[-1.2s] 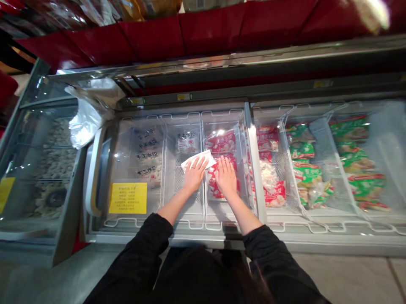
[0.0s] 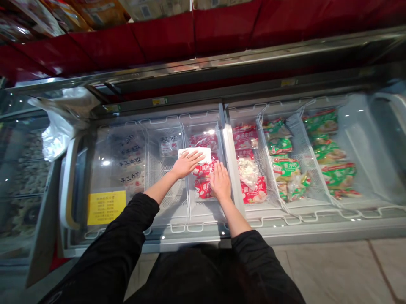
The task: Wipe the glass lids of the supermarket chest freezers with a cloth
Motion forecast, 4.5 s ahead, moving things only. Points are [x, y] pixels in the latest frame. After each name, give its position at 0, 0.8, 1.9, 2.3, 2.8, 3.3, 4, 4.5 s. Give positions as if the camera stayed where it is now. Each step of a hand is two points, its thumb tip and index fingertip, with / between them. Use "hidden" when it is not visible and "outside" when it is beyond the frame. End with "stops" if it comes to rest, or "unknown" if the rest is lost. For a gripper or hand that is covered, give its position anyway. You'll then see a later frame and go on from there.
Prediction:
white cloth: [195, 156] [210, 135] [176, 193] [193, 227] [196, 225] [196, 233] [218, 225] [221, 202]
left hand: [198, 164]/[206, 156] [219, 139]/[222, 129] [182, 201]/[188, 189] [197, 239]/[206, 229] [207, 238]/[209, 222] [208, 241]/[208, 225] [230, 239]/[232, 224] [230, 212]/[233, 199]
right hand: [215, 176]/[216, 164] [232, 183]/[235, 169] [227, 225]/[227, 207] [225, 245]/[223, 225] [235, 248]/[229, 229] [240, 249]/[230, 228] [251, 250]/[245, 231] [253, 252]/[244, 233]

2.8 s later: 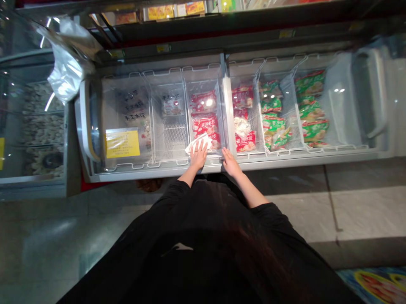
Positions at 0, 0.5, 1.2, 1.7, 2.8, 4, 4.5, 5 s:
white cloth: [199, 145] [198, 152] [216, 147] [218, 129] [209, 169] [224, 165] [161, 172] [130, 176]
left hand: [207, 153]/[209, 144] [208, 157]/[207, 148] [224, 155]/[226, 146] [225, 136]/[228, 127] [211, 177]/[219, 171] [226, 174]/[234, 169] [163, 180]/[171, 174] [136, 185]/[143, 177]
right hand: [227, 162]/[223, 151] [231, 163]/[224, 151] [239, 162]/[235, 152] [240, 164]/[235, 154] [234, 173]/[230, 159] [238, 176]/[237, 163] [202, 184]/[200, 171] [181, 186]/[181, 173]

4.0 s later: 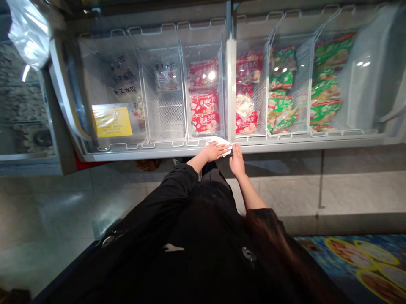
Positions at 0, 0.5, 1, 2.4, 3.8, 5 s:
white cloth: [219, 147] [153, 152] [121, 156] hidden [133, 164] [89, 159]
left hand: [221, 156]/[230, 151] [156, 161]/[165, 155] [129, 165]/[135, 158] [133, 171]/[139, 163] [133, 163]/[133, 162] [99, 167]/[94, 157]
right hand: [233, 158]/[234, 145] [196, 165]/[194, 152] [174, 166]/[175, 154] [180, 166]/[180, 154] [140, 161]/[137, 153] [112, 168]/[110, 160]

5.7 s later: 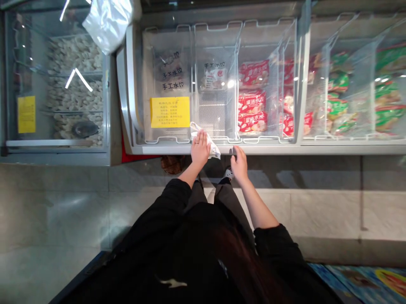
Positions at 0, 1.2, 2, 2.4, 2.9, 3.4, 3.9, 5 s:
white cloth: [204, 141] [227, 138] [329, 136] [309, 138] [290, 138] [360, 138] [397, 137] [372, 138]
left hand: [211, 144]/[207, 132] [233, 144]/[230, 133] [338, 147]/[339, 133] [317, 148]/[314, 135] [298, 146]/[291, 133] [369, 149]/[365, 135] [399, 145]/[402, 131] [322, 129]/[322, 116]
right hand: [236, 158]/[234, 146] [260, 159]/[252, 145] [350, 156]/[345, 142] [354, 157]/[350, 143] [351, 154]/[345, 140] [396, 156]/[389, 142] outside/[402, 139] [376, 141]/[378, 130]

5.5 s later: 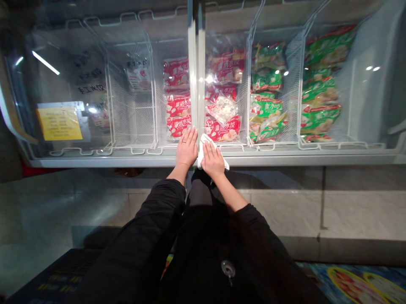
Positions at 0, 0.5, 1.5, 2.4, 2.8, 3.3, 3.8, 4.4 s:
white cloth: [209, 153] [210, 136] [205, 133] [208, 116] [211, 110] [207, 112] [208, 101] [205, 89]
left hand: [197, 144]/[197, 131] [194, 143]/[196, 129] [192, 144]/[194, 126] [192, 143]/[195, 126] [191, 143]/[195, 128] [191, 143]/[195, 128] [191, 143]/[195, 126] [183, 78]/[182, 59]
right hand: [206, 159]/[206, 145] [203, 137]/[202, 122] [199, 138]/[197, 121] [204, 121]/[208, 105] [206, 112]/[208, 95] [202, 114]/[200, 98] [204, 104]/[204, 87] [199, 91]/[204, 73]

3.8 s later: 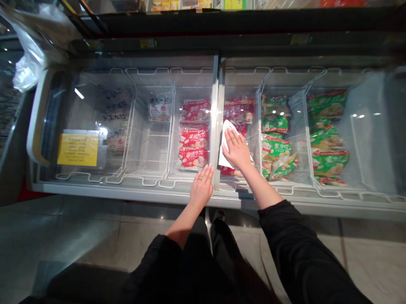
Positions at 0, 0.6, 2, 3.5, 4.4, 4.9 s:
white cloth: [231, 144] [228, 134] [234, 126] [226, 110] [232, 84] [228, 88]
left hand: [211, 184]/[217, 168] [209, 123]/[211, 109] [211, 121]/[215, 107] [210, 120]/[214, 104] [209, 118]/[214, 102] [209, 118]/[212, 98]
right hand: [226, 146]/[227, 132] [222, 135]/[228, 121] [231, 128]/[227, 116] [221, 111]/[219, 99] [231, 82]/[235, 69] [226, 88]/[227, 75]

